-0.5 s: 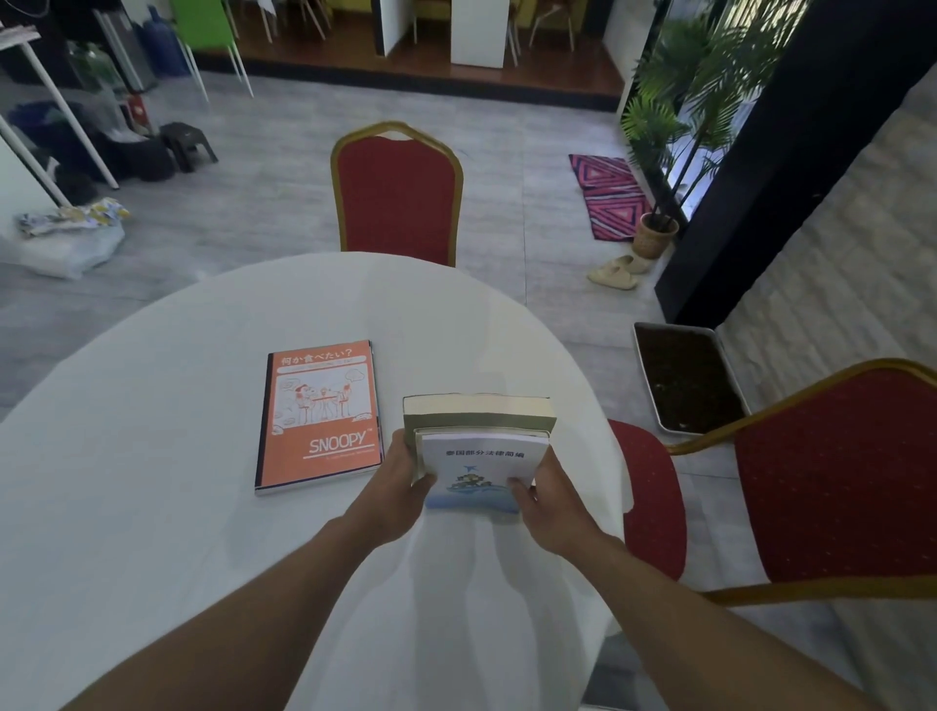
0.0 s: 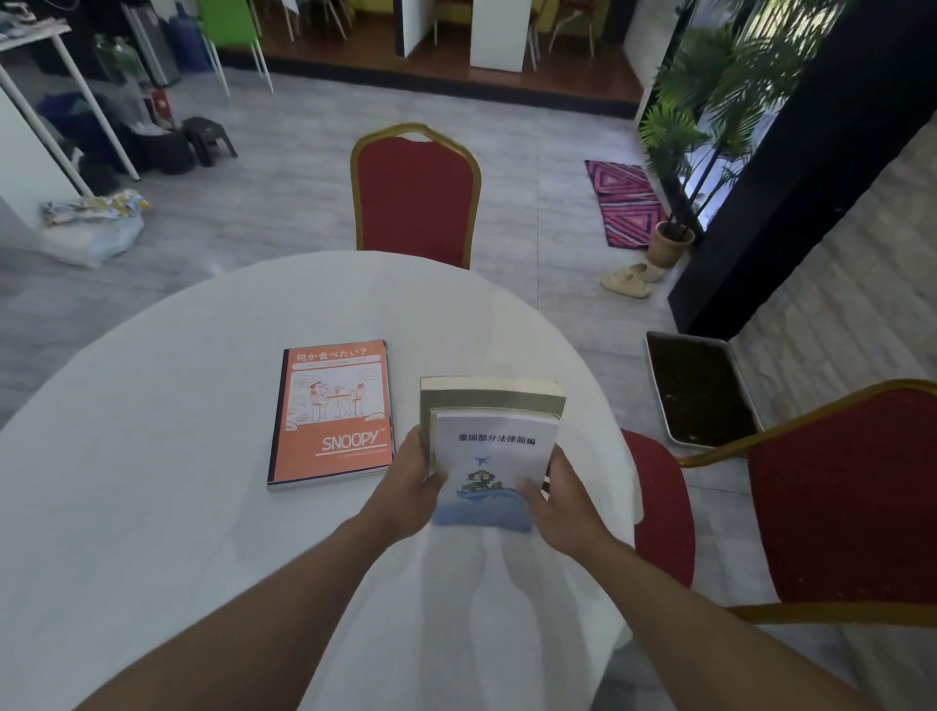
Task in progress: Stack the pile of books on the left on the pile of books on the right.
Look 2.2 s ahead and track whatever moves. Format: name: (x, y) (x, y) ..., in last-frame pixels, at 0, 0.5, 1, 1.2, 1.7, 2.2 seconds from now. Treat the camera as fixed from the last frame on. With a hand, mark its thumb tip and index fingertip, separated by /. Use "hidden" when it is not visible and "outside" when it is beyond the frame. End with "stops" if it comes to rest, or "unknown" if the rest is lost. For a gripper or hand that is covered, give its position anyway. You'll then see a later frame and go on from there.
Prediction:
pile of books with a white and blue cover on top: (488, 460) (402, 448) (341, 406) (334, 405) stops
left hand: (445, 465)/(456, 430) (358, 434)/(361, 435) (295, 402)/(291, 410) (289, 403)/(285, 411) (290, 400)/(294, 405) (290, 393)/(292, 395)
right hand: (524, 479)/(524, 444) (432, 440)/(434, 434) (365, 394)/(375, 393) stops

